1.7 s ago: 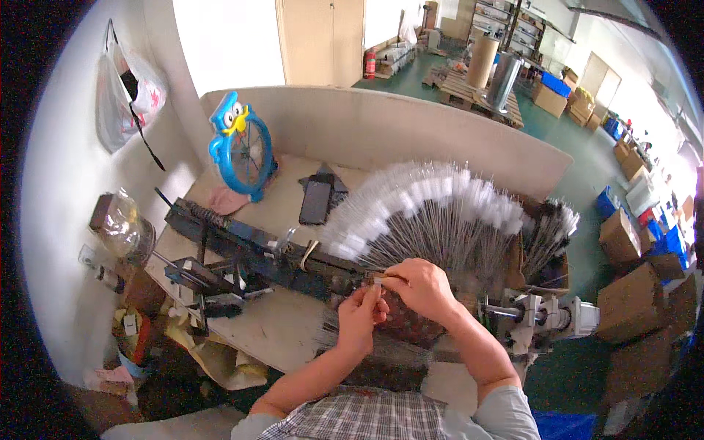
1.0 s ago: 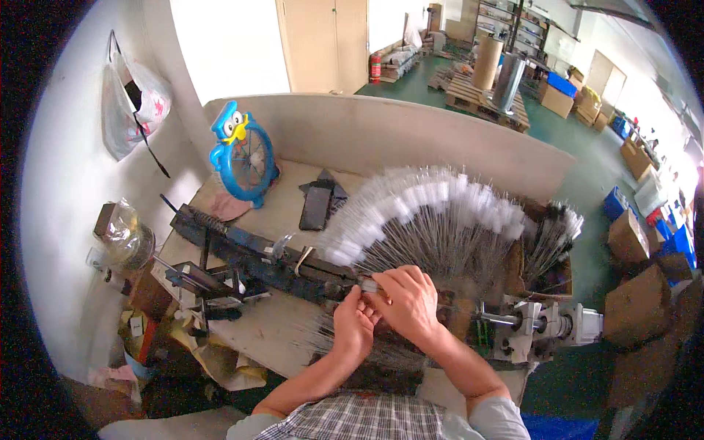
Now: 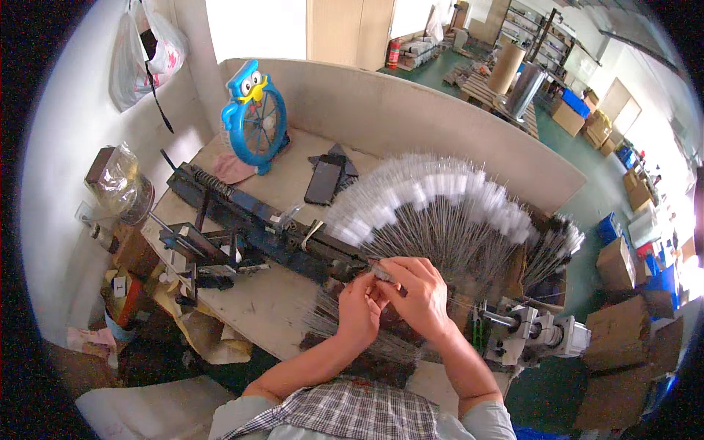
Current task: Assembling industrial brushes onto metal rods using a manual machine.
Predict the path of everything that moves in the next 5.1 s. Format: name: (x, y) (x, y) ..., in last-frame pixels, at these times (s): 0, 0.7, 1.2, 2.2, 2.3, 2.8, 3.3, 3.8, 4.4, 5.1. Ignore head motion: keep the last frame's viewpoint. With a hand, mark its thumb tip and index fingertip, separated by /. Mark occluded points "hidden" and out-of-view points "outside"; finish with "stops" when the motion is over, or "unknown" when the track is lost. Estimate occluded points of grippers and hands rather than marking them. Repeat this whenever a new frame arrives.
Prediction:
white machine lever handle: hidden hidden hidden hidden hidden hidden (368, 300) (368, 300) (359, 282) (370, 295)
wire brush with white bristles: (381, 272) (386, 272) (383, 273) (381, 269) (387, 271) (394, 278) (417, 290) (417, 290) (417, 290) (467, 235)
wire brush with white bristles: hidden hidden hidden hidden hidden hidden hidden hidden (399, 333) (456, 301)
left hand: (366, 273)/(378, 275) (376, 277)/(378, 274) (374, 277)/(380, 273) (378, 274)/(382, 269) (378, 274)/(383, 269) (345, 270)/(379, 269) (234, 289)/(243, 292) (183, 285)/(195, 290) (340, 262)/(364, 282) (447, 301)/(451, 292)
right hand: (386, 284)/(388, 265) (394, 287)/(395, 271) (393, 288)/(396, 270) (391, 287)/(393, 268) (397, 288)/(402, 267) (414, 297)/(416, 288) (412, 348)/(413, 341) (438, 345)/(433, 337) (438, 352)/(432, 339) (491, 304)/(492, 291)

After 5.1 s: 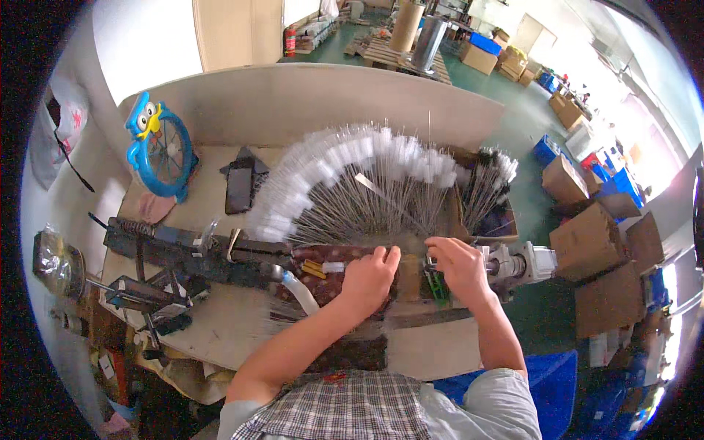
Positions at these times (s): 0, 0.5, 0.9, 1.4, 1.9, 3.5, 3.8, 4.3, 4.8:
small brass bristle clip: (313, 268) (313, 268) (313, 268) (313, 268) (313, 268) (360, 254) (365, 264) (324, 249) (324, 258)
wire brush with white bristles: (405, 262) (365, 262) (290, 259) (299, 254) (329, 261) (329, 261) (329, 261) (329, 261) (314, 256)
left hand: (391, 265)/(393, 256) (352, 229)/(346, 218) (273, 290)/(298, 303) (313, 294)/(300, 304) (311, 288)/(307, 290) (243, 302)/(247, 307) (337, 269)/(344, 268) (314, 263)/(321, 267) (293, 258)/(319, 260)
right hand: (436, 256)/(432, 243) (404, 263)/(404, 258) (299, 264)/(303, 259) (301, 265)/(308, 261) (330, 288)/(321, 278) (371, 263)/(367, 252) (379, 265)/(376, 254) (337, 249)/(339, 243) (325, 255)/(327, 248)

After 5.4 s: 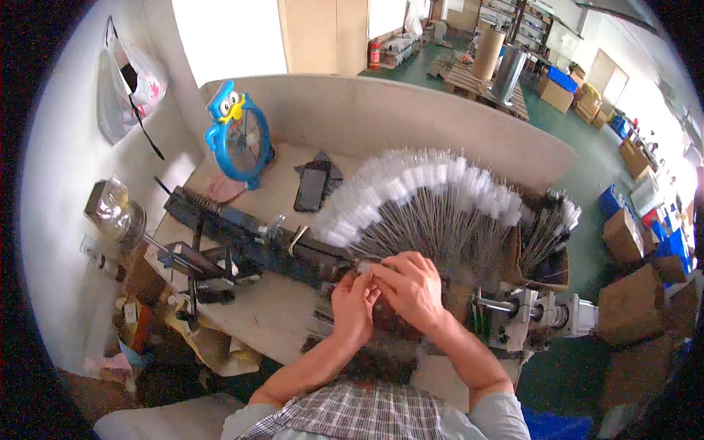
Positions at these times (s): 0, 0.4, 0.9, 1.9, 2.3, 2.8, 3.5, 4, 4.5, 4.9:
white machine lever handle: (351, 292) (351, 292) (351, 292) (351, 292) (351, 292) (351, 292) (360, 299) (305, 275) stops
wire brush with white bristles: (364, 267) (366, 269) (369, 270) (374, 274) (406, 279) (406, 279) (406, 279) (406, 279) (453, 244) hidden
wire brush with white bristles: hidden hidden hidden hidden hidden hidden (405, 326) (425, 318) (444, 292) (429, 285)
left hand: (367, 275)/(367, 273) (361, 277)/(367, 273) (368, 275)/(371, 270) (336, 269)/(367, 266) (347, 294)/(356, 283) (171, 297)/(182, 299) (370, 308)/(367, 298) (332, 311)/(349, 330) (415, 295)/(417, 292) (402, 284)/(407, 268)
right hand: (382, 279)/(379, 267) (379, 282)/(375, 266) (384, 281)/(384, 263) (407, 295)/(406, 286) (416, 306)/(415, 295) (427, 342)/(427, 335) (437, 343)/(431, 333) (474, 332)/(469, 320) (489, 284)/(485, 278) (437, 292)/(436, 285)

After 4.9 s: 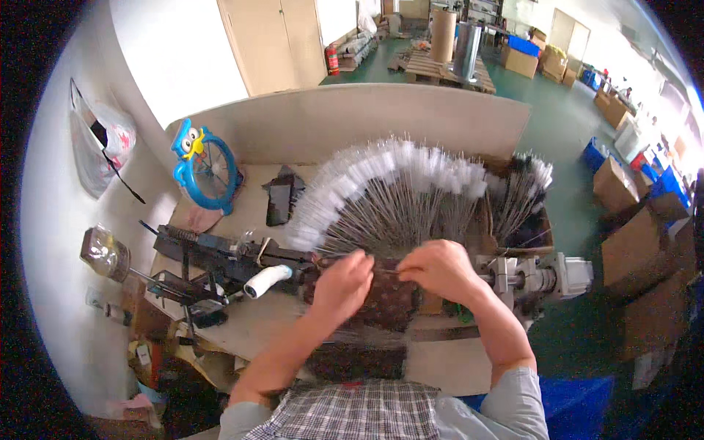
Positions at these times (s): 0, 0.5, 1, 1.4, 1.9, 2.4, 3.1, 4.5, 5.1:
white machine lever handle: (267, 280) (267, 280) (322, 298) (313, 290) (319, 297) stops
small brass bristle clip: (343, 278) (343, 278) (343, 278) (343, 278) (344, 281) (343, 281) (389, 257) (339, 263) hidden
wire brush with white bristles: (385, 271) (307, 265) (310, 261) (366, 276) (366, 276) (366, 276) (366, 276) (319, 267) (323, 264)
left hand: (370, 275)/(371, 259) (275, 294)/(297, 298) (332, 288)/(329, 298) (337, 296)/(328, 290) (245, 303)/(251, 305) (226, 298)/(233, 299) (255, 303)/(259, 307) (332, 270)/(342, 277) (315, 270)/(331, 266)
right hand: (402, 277)/(402, 270) (322, 267)/(326, 263) (329, 266)/(332, 260) (356, 297)/(350, 289) (356, 284)/(350, 276) (349, 287)/(347, 279) (398, 262)/(397, 249) (346, 263)/(348, 258) (337, 271)/(337, 254)

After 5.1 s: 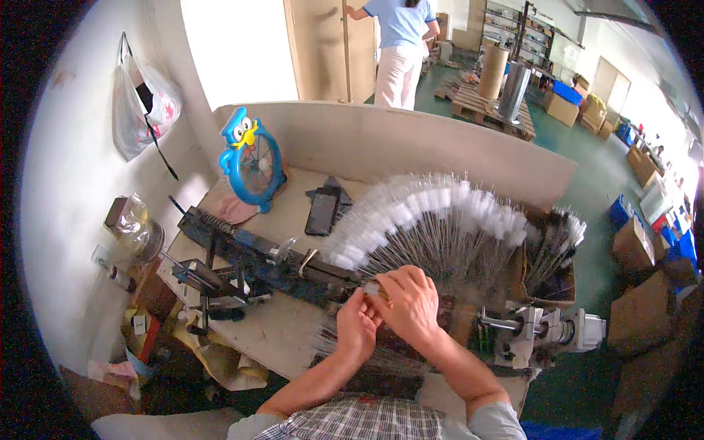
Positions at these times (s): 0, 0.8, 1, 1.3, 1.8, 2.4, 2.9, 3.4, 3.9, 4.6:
small brass bristle clip: hidden hidden hidden hidden hidden hidden (378, 289) (380, 305) stops
wire brush with white bristles: (372, 288) (365, 292) (369, 292) (369, 290) (371, 292) (369, 289) (373, 295) (404, 298) stops
left hand: (352, 289)/(368, 288) (373, 294)/(376, 291) (366, 293)/(375, 293) (365, 294)/(374, 293) (366, 293)/(374, 291) (368, 293)/(374, 291) (339, 290)/(374, 287) (320, 319)/(327, 314) (179, 313)/(190, 316) (355, 305)/(372, 317)
right hand: (377, 295)/(381, 279) (388, 303)/(380, 286) (381, 301)/(377, 283) (386, 302)/(386, 285) (381, 299)/(381, 279) (385, 303)/(381, 286) (404, 311)/(405, 305) (423, 335)/(421, 324) (431, 367)/(433, 358) (443, 363)/(437, 357)

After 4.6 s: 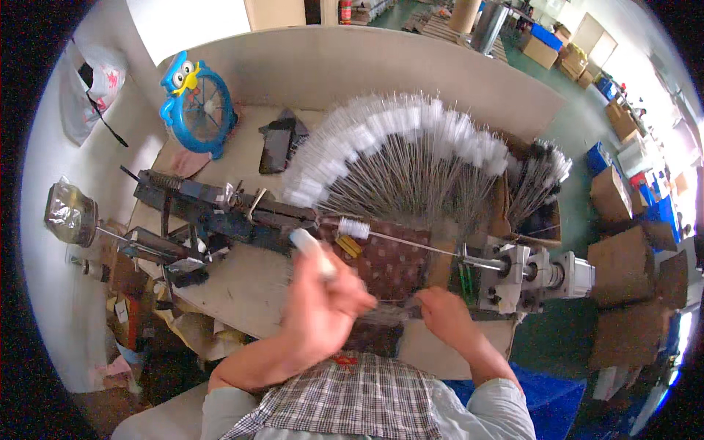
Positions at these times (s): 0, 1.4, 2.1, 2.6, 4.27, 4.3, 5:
white machine lever handle: (313, 253) (262, 243) (331, 259) (330, 262) (316, 262) stops
small brass bristle clip: (348, 245) hidden hidden hidden (352, 258) (352, 258) (388, 243)
thin metal wire rod: (394, 301) (329, 234) (323, 220) (323, 220) (348, 231) stops
tuft of white bristles: hidden hidden hidden hidden (218, 255) (219, 254) (373, 233)
left hand: (316, 249)/(339, 262) (338, 277)/(340, 265) (320, 238)/(336, 251) (335, 256)/(331, 264) (216, 257)/(221, 259) (217, 258)/(221, 260) (367, 239)/(373, 241)
right hand: (424, 307)/(418, 300) (350, 242)/(350, 238) (332, 226)/(338, 223) (330, 227)/(338, 223) (363, 263)/(356, 251) (366, 263)/(359, 251) (398, 249)/(396, 239)

